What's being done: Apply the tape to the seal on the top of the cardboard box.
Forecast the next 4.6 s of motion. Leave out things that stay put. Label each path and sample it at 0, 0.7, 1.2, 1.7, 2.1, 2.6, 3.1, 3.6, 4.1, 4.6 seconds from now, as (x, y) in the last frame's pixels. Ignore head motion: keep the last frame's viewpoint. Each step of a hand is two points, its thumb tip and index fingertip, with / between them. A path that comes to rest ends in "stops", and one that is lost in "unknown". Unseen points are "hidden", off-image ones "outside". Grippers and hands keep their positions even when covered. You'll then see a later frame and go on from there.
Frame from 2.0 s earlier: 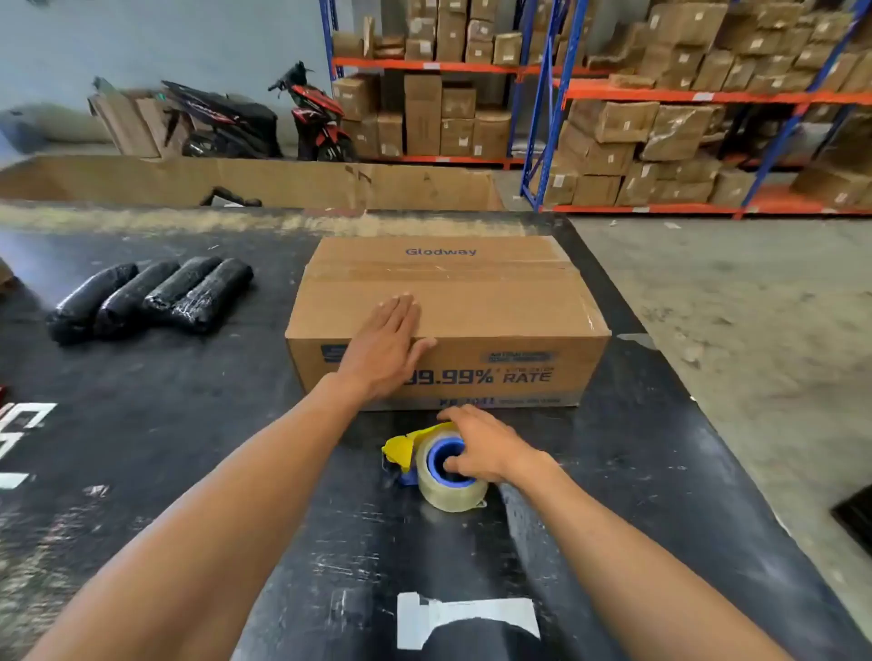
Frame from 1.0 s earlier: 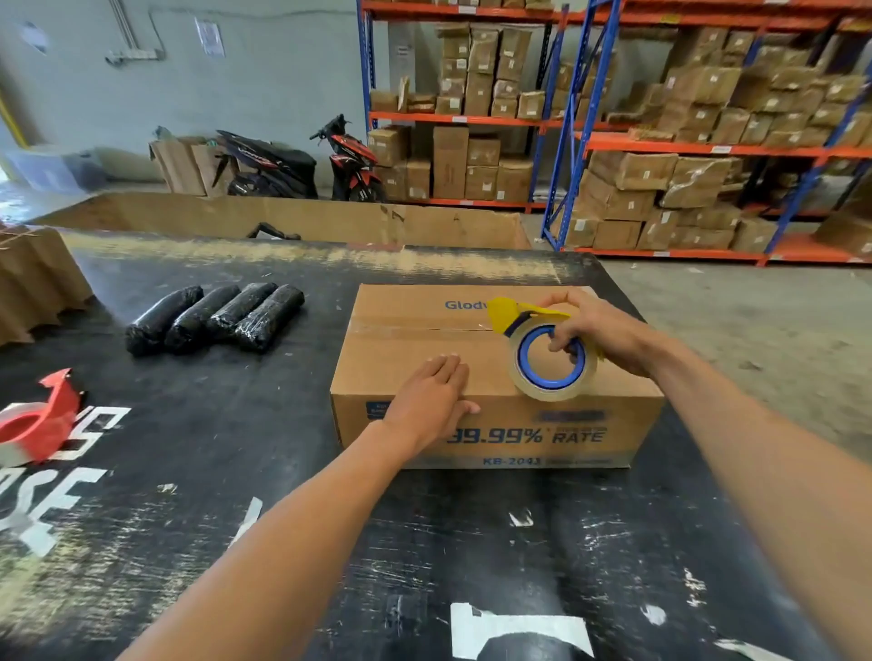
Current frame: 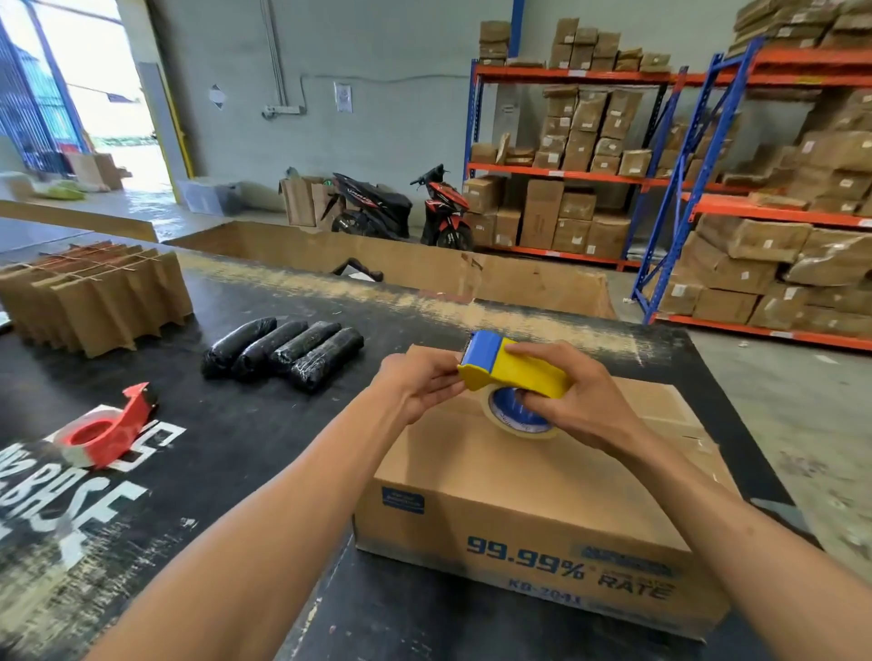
yellow and blue tape dispenser: (518, 383) (492, 381) (495, 385) (494, 388) (496, 389) (594, 406) (590, 411) (617, 410) (687, 420) (692, 426)
left hand: (458, 366)/(461, 364) (364, 380)/(365, 372) (376, 393)/(375, 390) (403, 374)/(399, 352) (428, 393)/(425, 380) (427, 395)/(416, 373) (539, 441)/(515, 400) (539, 445)/(516, 400) (572, 453)/(533, 395) (607, 470)/(566, 404)
right hand: (520, 397)/(509, 344) (478, 383)/(468, 346) (480, 385)/(463, 356) (475, 388)/(459, 362) (473, 380)/(462, 359) (583, 404)/(558, 375) (568, 406)/(544, 379) (593, 401)/(567, 382) (674, 420)/(642, 385) (676, 421)/(640, 391)

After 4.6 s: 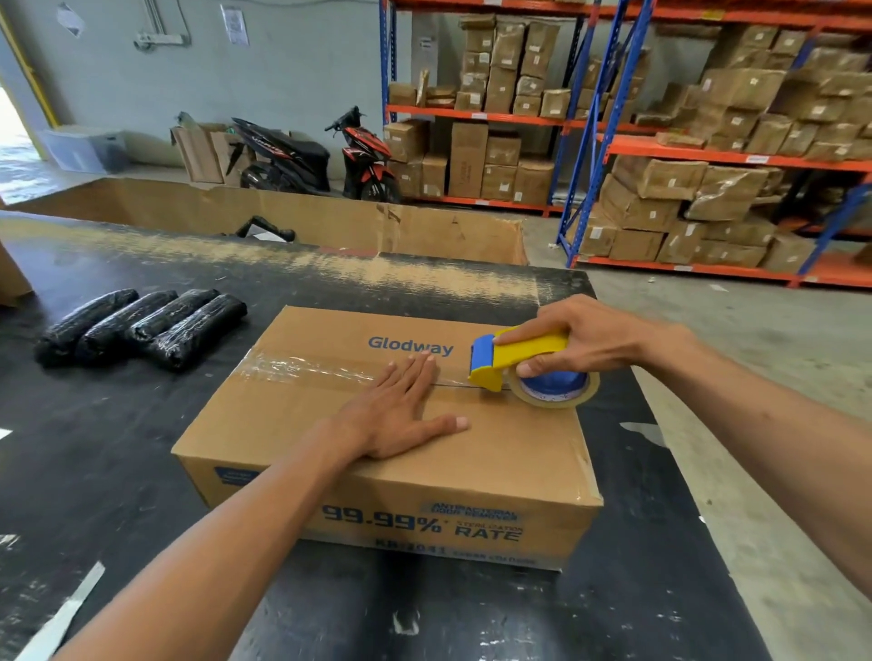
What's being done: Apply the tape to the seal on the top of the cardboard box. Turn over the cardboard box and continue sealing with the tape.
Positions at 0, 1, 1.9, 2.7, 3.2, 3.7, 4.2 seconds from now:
yellow and blue tape dispenser: (538, 368) (621, 400) (634, 403) (628, 382) (572, 391) (522, 425) (501, 493)
Glodway cardboard box: (398, 435) (398, 435) (398, 435) (455, 392) (457, 381) (424, 431) (424, 431)
left hand: (463, 421)/(434, 357) (589, 458)/(536, 369) (592, 417)/(544, 366) (502, 438)/(527, 377) (516, 431)/(510, 373) (467, 483)/(477, 418) (379, 415)/(416, 429)
right hand: (520, 365)/(495, 337) (614, 405)/(591, 363) (627, 421)/(587, 401) (621, 370)/(610, 332) (566, 373)/(557, 336) (514, 406)/(511, 355) (487, 509)/(486, 419)

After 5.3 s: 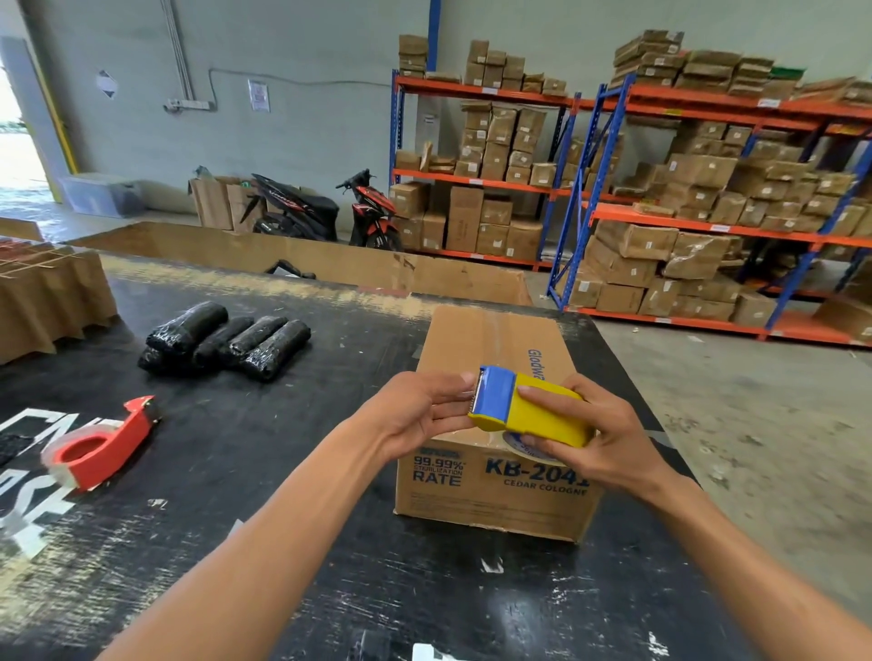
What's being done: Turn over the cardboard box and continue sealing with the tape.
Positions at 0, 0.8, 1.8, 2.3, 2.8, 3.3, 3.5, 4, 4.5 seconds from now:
yellow and blue tape dispenser: (534, 413) (545, 428) (529, 439) (525, 438) (533, 440) (583, 454) (585, 454) (603, 453) (642, 453)
left hand: (472, 381)/(482, 384) (422, 421)/(432, 392) (417, 427)/(394, 397) (452, 436)/(455, 396) (454, 440)/(442, 411) (456, 442)/(448, 412) (476, 457)/(470, 406) (513, 454)/(516, 414) (527, 451)/(522, 409)
right hand: (529, 438)/(523, 382) (541, 451)/(520, 395) (507, 449)/(482, 410) (503, 450)/(479, 410) (518, 454)/(489, 416) (581, 477)/(545, 443) (572, 474)/(539, 437) (607, 475)/(567, 437) (649, 477)/(611, 435)

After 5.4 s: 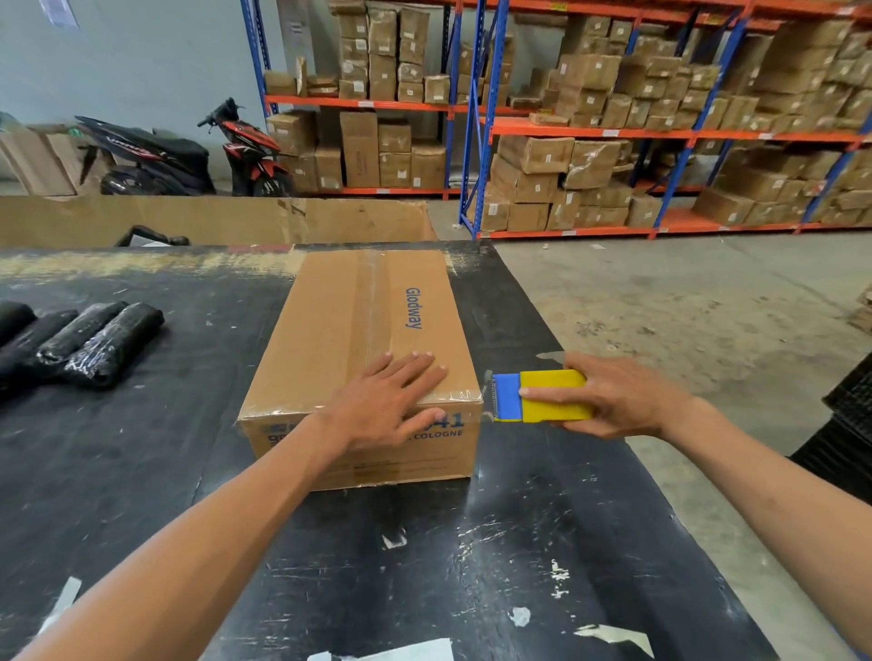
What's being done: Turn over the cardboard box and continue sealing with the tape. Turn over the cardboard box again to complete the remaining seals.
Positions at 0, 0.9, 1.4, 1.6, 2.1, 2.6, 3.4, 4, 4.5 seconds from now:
yellow and blue tape dispenser: (548, 397) (543, 379) (494, 332) (484, 333) (503, 335) (517, 315) (514, 311) (500, 332) (494, 339)
Glodway cardboard box: (365, 368) (365, 368) (366, 364) (365, 364) (349, 362) (350, 362) (332, 367) (416, 359) (403, 358)
left hand: (440, 411)/(442, 366) (474, 399)/(455, 375) (412, 395)/(401, 350) (421, 375)/(391, 341) (336, 388)/(332, 340) (466, 367)/(436, 311) (498, 358)/(428, 322) (443, 410)/(429, 343) (417, 406)/(420, 348)
right hand: (561, 424)/(522, 384) (548, 402)/(526, 381) (482, 348)/(463, 313) (473, 348)/(453, 308) (484, 339)/(477, 297) (502, 309)/(502, 269) (502, 298)/(509, 263) (484, 320)/(488, 288) (478, 325)/(480, 292)

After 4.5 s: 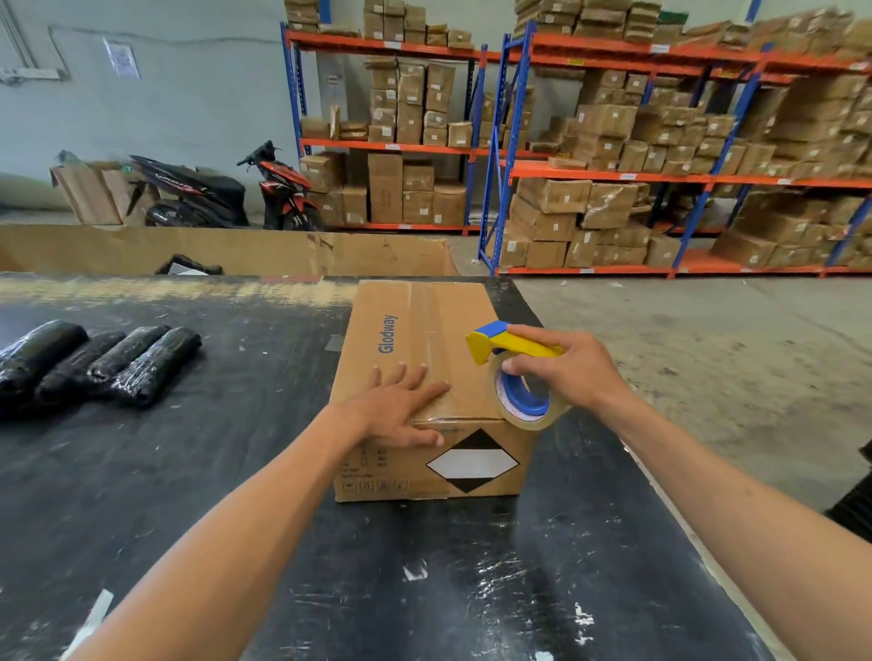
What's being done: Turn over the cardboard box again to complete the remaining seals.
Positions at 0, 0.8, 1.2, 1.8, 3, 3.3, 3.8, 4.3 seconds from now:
yellow and blue tape dispenser: (519, 373) (497, 373) (477, 376) (437, 395) (459, 418) (456, 418) (456, 417) (511, 412)
left hand: (442, 436)/(446, 380) (411, 352)/(417, 355) (392, 312)/(413, 340) (368, 378)/(360, 359) (323, 430)/(291, 407) (322, 428)/(306, 378) (374, 425)/(369, 402) (379, 428)/(365, 399)
right hand: (504, 360)/(507, 329) (485, 373)/(485, 325) (468, 401)/(462, 345) (431, 418)/(418, 364) (456, 440)/(417, 413) (452, 438)/(413, 412) (453, 438)/(414, 414) (512, 439)/(472, 408)

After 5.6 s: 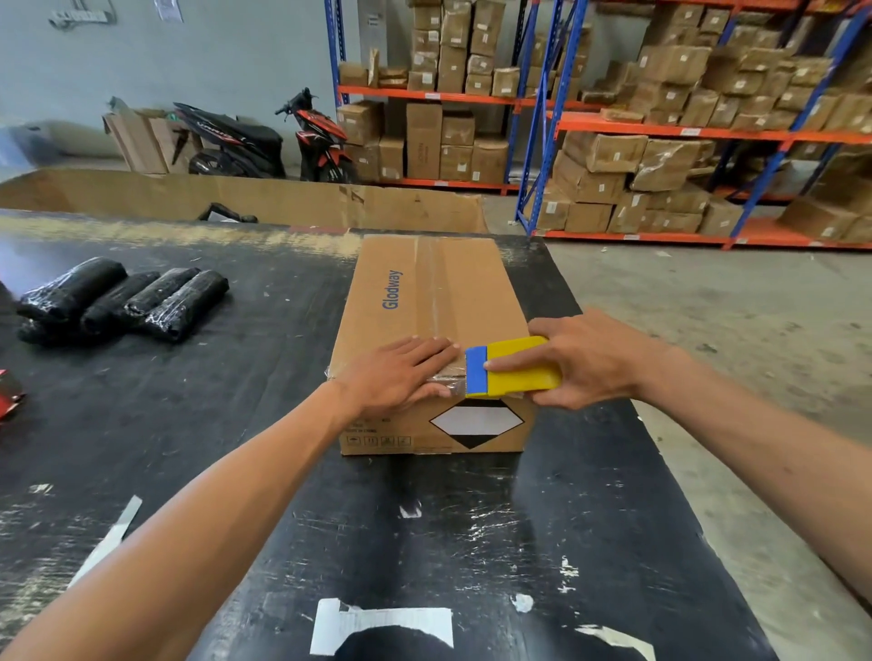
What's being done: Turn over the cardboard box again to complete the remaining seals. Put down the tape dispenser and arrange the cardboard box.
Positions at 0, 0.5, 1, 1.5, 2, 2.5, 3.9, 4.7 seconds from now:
yellow and blue tape dispenser: (519, 368) (579, 372) (582, 372) (608, 375) (596, 380) (623, 371) (538, 411) (445, 464)
Glodway cardboard box: (432, 343) (432, 343) (432, 343) (432, 343) (432, 343) (432, 343) (412, 336) (420, 340)
left hand: (446, 384)/(458, 339) (468, 381)/(465, 337) (509, 387)/(512, 341) (509, 386)/(514, 341) (514, 387)/(511, 344) (564, 375)/(549, 341) (449, 358)/(427, 318) (423, 375)/(439, 331)
right hand: (525, 390)/(482, 360) (597, 406)/(550, 374) (597, 403)/(552, 371) (633, 417)/(585, 370) (616, 420)/(579, 388) (620, 387)/(583, 361) (521, 412)/(498, 376) (452, 454)/(454, 443)

